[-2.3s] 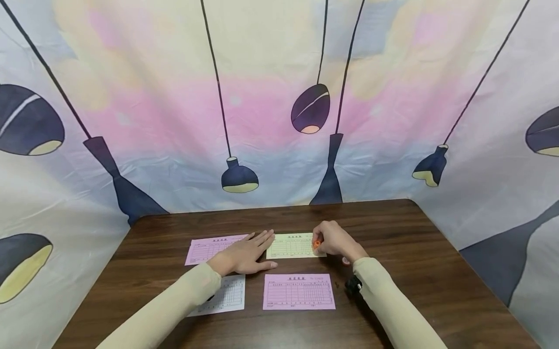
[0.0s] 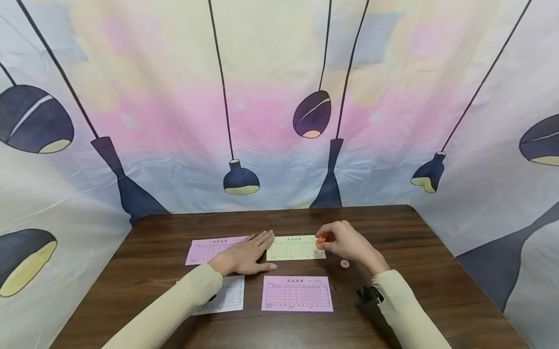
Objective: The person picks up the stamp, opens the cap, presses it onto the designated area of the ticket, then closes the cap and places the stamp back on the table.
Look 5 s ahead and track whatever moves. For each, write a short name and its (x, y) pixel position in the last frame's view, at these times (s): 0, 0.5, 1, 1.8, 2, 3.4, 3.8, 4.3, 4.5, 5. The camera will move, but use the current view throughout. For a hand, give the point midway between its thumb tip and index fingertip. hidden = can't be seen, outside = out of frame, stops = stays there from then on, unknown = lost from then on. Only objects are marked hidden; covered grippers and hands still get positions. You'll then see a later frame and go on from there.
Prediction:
small orange stamp: (321, 239) (317, 240) (315, 243) (307, 251) (304, 253) (264, 267) (249, 277) (235, 286) (233, 288) (231, 291)
left hand: (269, 251) (263, 249) (243, 264) (207, 288) (202, 290) (181, 300) stops
right hand: (311, 244) (304, 243) (302, 247) (294, 256) (291, 258) (252, 273) (237, 286) (224, 294) (222, 294) (219, 297)

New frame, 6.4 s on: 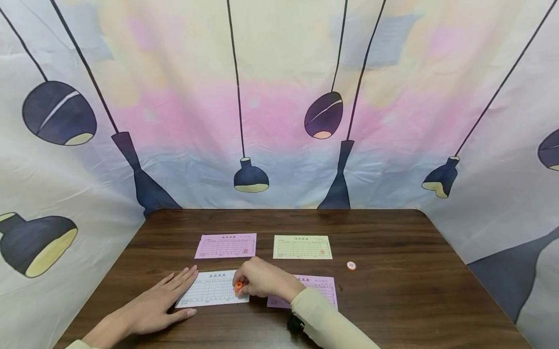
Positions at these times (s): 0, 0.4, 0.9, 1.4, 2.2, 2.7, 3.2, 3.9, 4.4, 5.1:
small orange stamp: (238, 287) (239, 287) (238, 286) (238, 286) (238, 286) (238, 287) (239, 287) (263, 268) (277, 270) (310, 272)
right hand: (229, 293) (231, 293) (231, 293) (230, 293) (231, 295) (230, 297) (229, 297) (249, 276) (265, 276) (297, 278)

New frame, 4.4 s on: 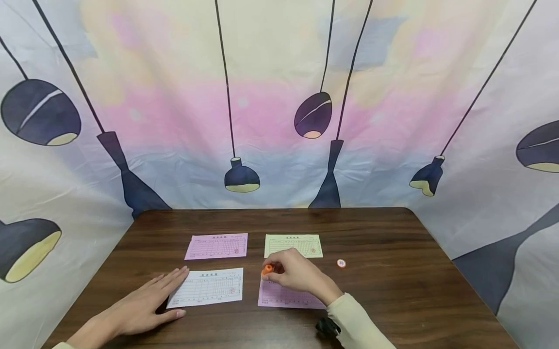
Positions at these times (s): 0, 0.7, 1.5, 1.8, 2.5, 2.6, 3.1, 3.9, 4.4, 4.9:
small orange stamp: (268, 269) (300, 270) (323, 271) (326, 273) (325, 280) (325, 280) (323, 282) (318, 281) (319, 287) (320, 290)
left hand: (179, 290) (180, 289) (195, 285) (216, 287) (251, 286) (253, 287) (263, 287) (266, 292) (267, 292) unknown
right hand: (256, 275) (287, 276) (310, 276) (313, 278) (314, 284) (315, 284) (314, 284) (309, 285) (310, 292) (313, 297)

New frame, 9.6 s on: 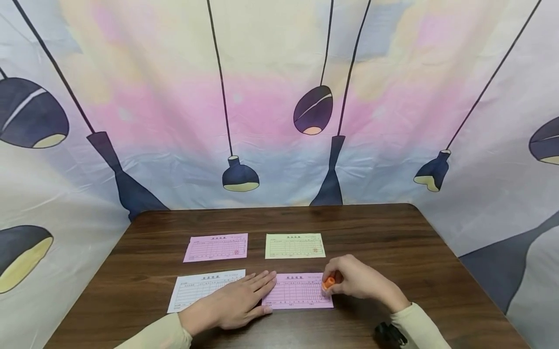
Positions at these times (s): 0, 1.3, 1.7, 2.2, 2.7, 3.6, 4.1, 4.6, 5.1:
small orange stamp: (328, 283) (368, 241) (378, 235) (388, 233) (394, 232) (391, 234) stops
left hand: (268, 295) (273, 281) (285, 262) (306, 250) (327, 252) (349, 272) (343, 270) (342, 268) (345, 259)
right hand: (318, 292) (359, 244) (371, 237) (381, 234) (386, 233) (384, 234) (385, 235) (383, 236) (381, 237)

